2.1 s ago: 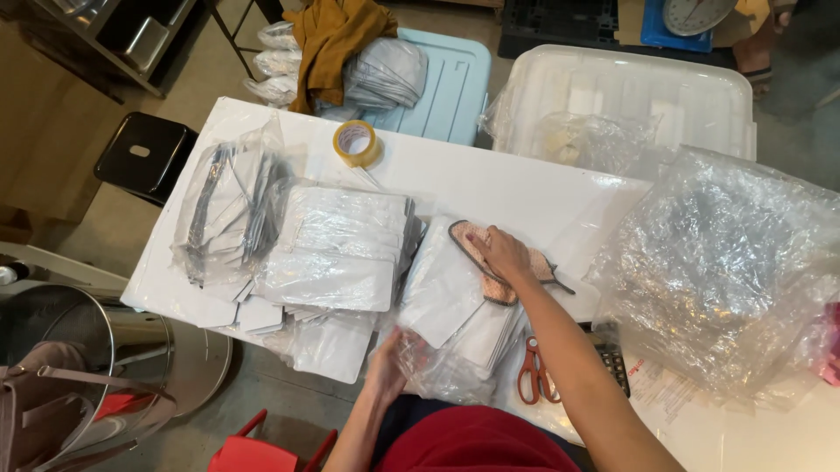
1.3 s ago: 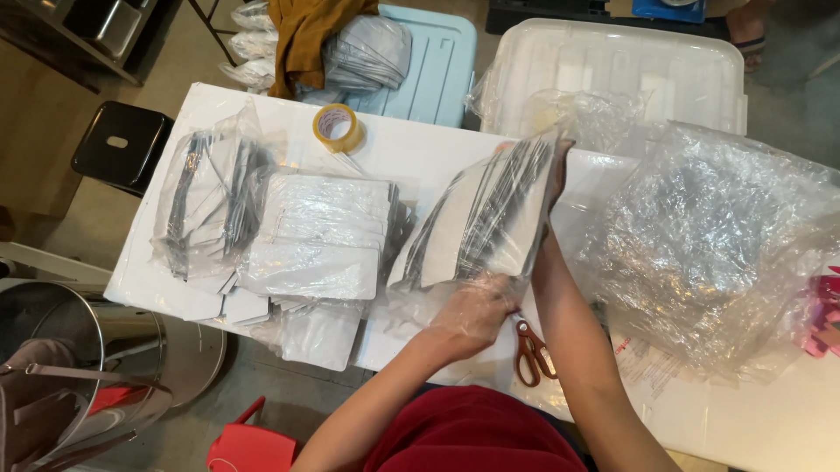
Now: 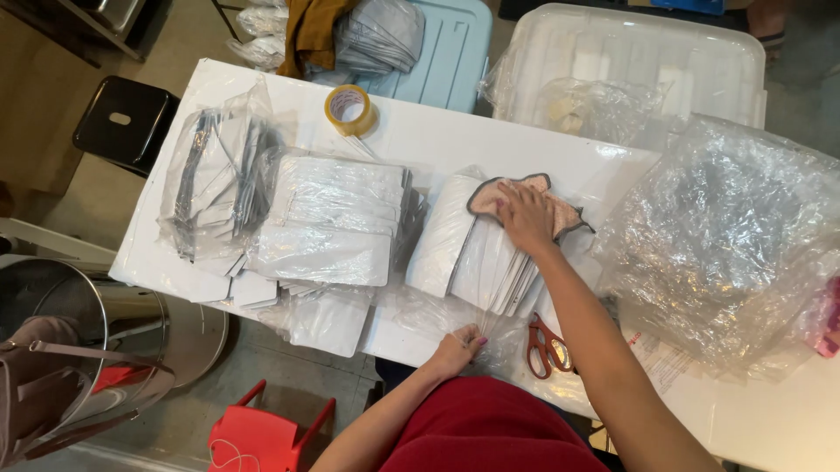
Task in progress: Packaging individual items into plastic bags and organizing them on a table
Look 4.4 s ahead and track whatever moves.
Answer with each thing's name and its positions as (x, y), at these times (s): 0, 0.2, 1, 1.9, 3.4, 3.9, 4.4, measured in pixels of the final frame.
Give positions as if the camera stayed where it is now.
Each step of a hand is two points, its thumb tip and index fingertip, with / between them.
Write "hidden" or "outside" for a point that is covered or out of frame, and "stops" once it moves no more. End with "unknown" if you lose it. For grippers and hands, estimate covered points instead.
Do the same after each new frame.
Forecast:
peach cloth with dark trim: (525, 206) (535, 196) (458, 216) (523, 204) (522, 139) (527, 165) (538, 179)
clear bag of white cut pieces: (478, 254) (481, 253) (487, 252) (488, 249) (485, 248) (491, 250) (495, 256)
left hand: (487, 340)/(481, 348) (483, 341)/(480, 339) (415, 305)/(414, 311) (468, 254)/(460, 232) (472, 158)/(470, 157) (457, 155)/(455, 157) (451, 154)/(451, 159)
right hand: (503, 204)/(499, 186) (520, 181)/(519, 185) (419, 243)/(423, 233) (482, 209)/(479, 188) (524, 122)/(515, 121) (485, 167)/(486, 176) (545, 180)/(551, 189)

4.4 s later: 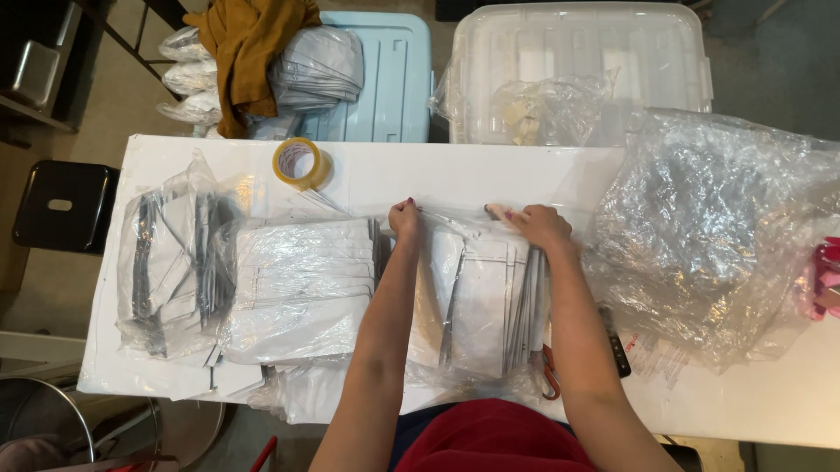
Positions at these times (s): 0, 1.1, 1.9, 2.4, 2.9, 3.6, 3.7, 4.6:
peach cloth with dark trim: (505, 215) (497, 266) (533, 230) (510, 273) (500, 304) (477, 297) (481, 294) (457, 299)
clear bag of white cut pieces: (478, 299) (476, 290) (469, 298) (478, 283) (475, 242) (474, 245) (470, 244) (468, 257)
left hand: (411, 198)/(412, 202) (465, 283)/(446, 250) (421, 331)/(389, 318) (458, 317)/(431, 299) (492, 296)/(499, 281) (454, 333)/(434, 301) (462, 337)/(433, 303) (400, 311)/(381, 292)
right hand: (512, 216)/(520, 222) (465, 307)/(460, 283) (541, 250)/(532, 240) (515, 291)/(503, 270) (502, 278)/(494, 272) (437, 320)/(422, 298) (447, 310)/(434, 289) (421, 344)/(416, 333)

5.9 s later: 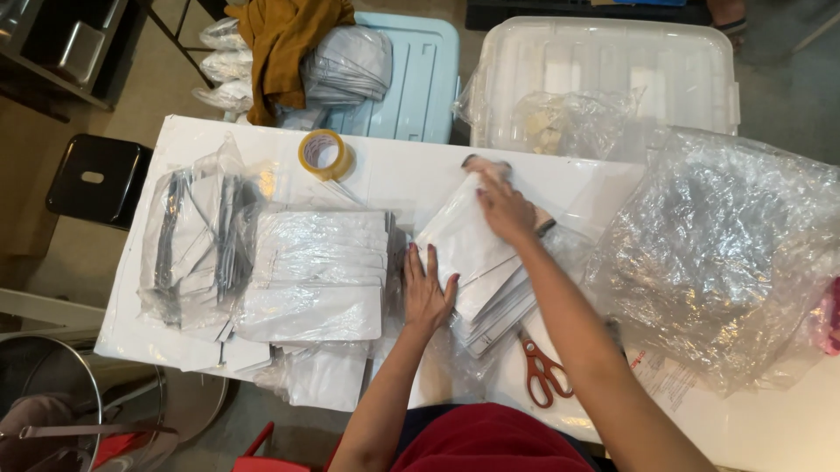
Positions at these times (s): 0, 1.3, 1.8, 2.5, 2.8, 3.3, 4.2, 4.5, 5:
peach cloth with dark trim: (505, 191) (548, 227) (493, 280) (520, 270) (551, 313) (474, 277) (473, 327) (463, 315) (501, 332)
clear bag of white cut pieces: (483, 262) (485, 266) (504, 260) (493, 253) (495, 284) (494, 261) (475, 299) stops
left hand: (455, 276)/(428, 248) (457, 278)/(429, 251) (457, 261)/(426, 235) (506, 289)/(489, 242) (511, 324)/(490, 282) (485, 335)/(450, 300) (470, 356)/(473, 320) (426, 372)/(441, 351) (297, 301)/(296, 286)
right hand: (475, 197)/(476, 176) (541, 251)/(546, 234) (490, 301)/(497, 273) (510, 276)/(519, 254) (524, 339)/(530, 313) (477, 294)/(470, 269) (491, 303)/(482, 298) (481, 306)/(472, 306) (458, 308)/(454, 296)

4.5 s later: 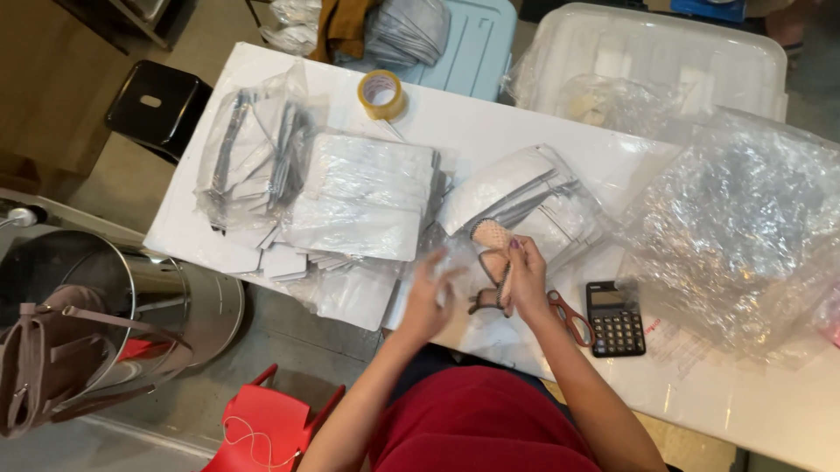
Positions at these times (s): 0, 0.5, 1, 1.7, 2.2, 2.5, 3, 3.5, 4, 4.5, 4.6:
peach cloth with dark trim: (493, 257) (527, 268) (559, 306) (597, 325) (584, 278) stops
clear bag of white cut pieces: (365, 199) (360, 192) (397, 132) (469, 186) (452, 189) (438, 195) (441, 195) (439, 197) (430, 202) stops
red-handled scissors: (564, 315) (564, 315) (564, 315) (564, 315) (564, 315) (564, 315) (547, 312) stops
left hand: (456, 295)/(475, 275) (350, 206)/(353, 190) (358, 112)/(355, 106) (435, 246)/(442, 246) (403, 248)/(407, 251) (386, 263)/(389, 253) (421, 263)/(414, 251) (403, 262)/(408, 261) (397, 270)/(398, 257) (402, 273)/(405, 263) (404, 274)/(406, 265)
right hand: (515, 245)/(506, 244) (496, 238)/(494, 227) (552, 304)/(560, 284) (587, 333)/(603, 310) (544, 310)/(545, 305) (539, 333)/(548, 317) (535, 342)/(561, 326) (440, 274)/(436, 262) (428, 283)/(419, 265) (422, 291)/(419, 272) (420, 290)/(417, 271)

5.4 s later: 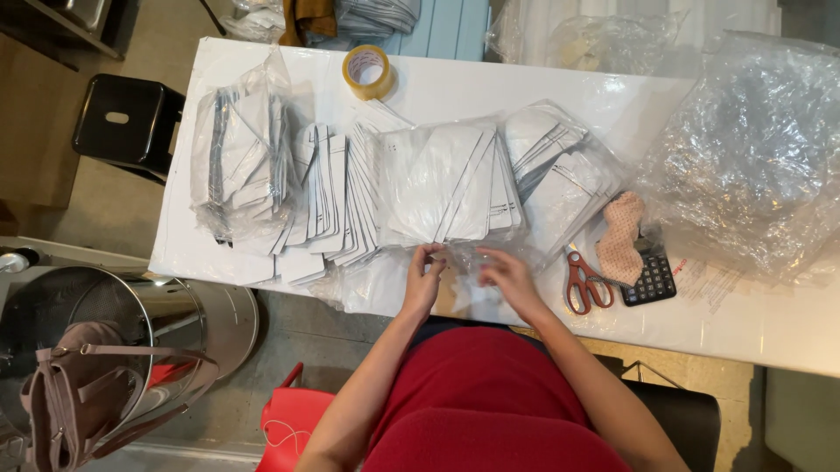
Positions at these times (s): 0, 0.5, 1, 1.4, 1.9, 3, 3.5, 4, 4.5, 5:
red-handled scissors: (583, 279) (582, 279) (578, 312) (567, 311) (512, 261) (535, 298) (590, 285) (591, 282) (577, 290) (577, 290)
left hand: (443, 261)/(443, 248) (450, 251)/(444, 249) (453, 256)/(453, 251) (451, 261)/(446, 247) (451, 263)/(445, 250) (448, 272)/(440, 245) (438, 252)/(438, 252) (433, 252)/(435, 248) (430, 245)/(431, 249) (428, 247)/(431, 250)
right hand: (487, 272)/(479, 254) (579, 301)/(598, 283) (579, 338)/(577, 334) (571, 342)/(576, 328) (532, 284)/(544, 272) (552, 321)/(566, 306) (576, 304)/(597, 304) (582, 301)/(604, 300) (445, 254)/(445, 249) (436, 249)/(436, 250)

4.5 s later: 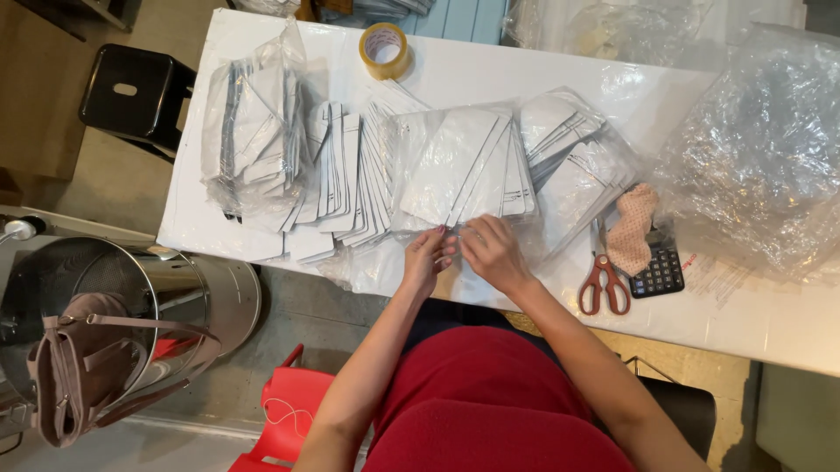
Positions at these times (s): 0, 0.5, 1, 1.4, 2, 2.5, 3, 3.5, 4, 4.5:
left hand: (444, 229)/(444, 233) (442, 230)/(444, 234) (440, 235)/(444, 235) (444, 237)/(445, 236) (449, 238)/(447, 237) (449, 238)/(449, 235) (449, 239)/(449, 238) (446, 244)/(447, 243) (451, 255)/(448, 261) (516, 291)/(514, 293)
right hand: (460, 237)/(461, 232) (451, 232)/(451, 233) (447, 236)/(452, 231) (448, 236)/(452, 229) (450, 234)/(455, 232) (449, 231)/(455, 233) (456, 229)/(457, 231) (503, 171)/(500, 168) (563, 216)/(563, 215) (591, 286)/(591, 281)

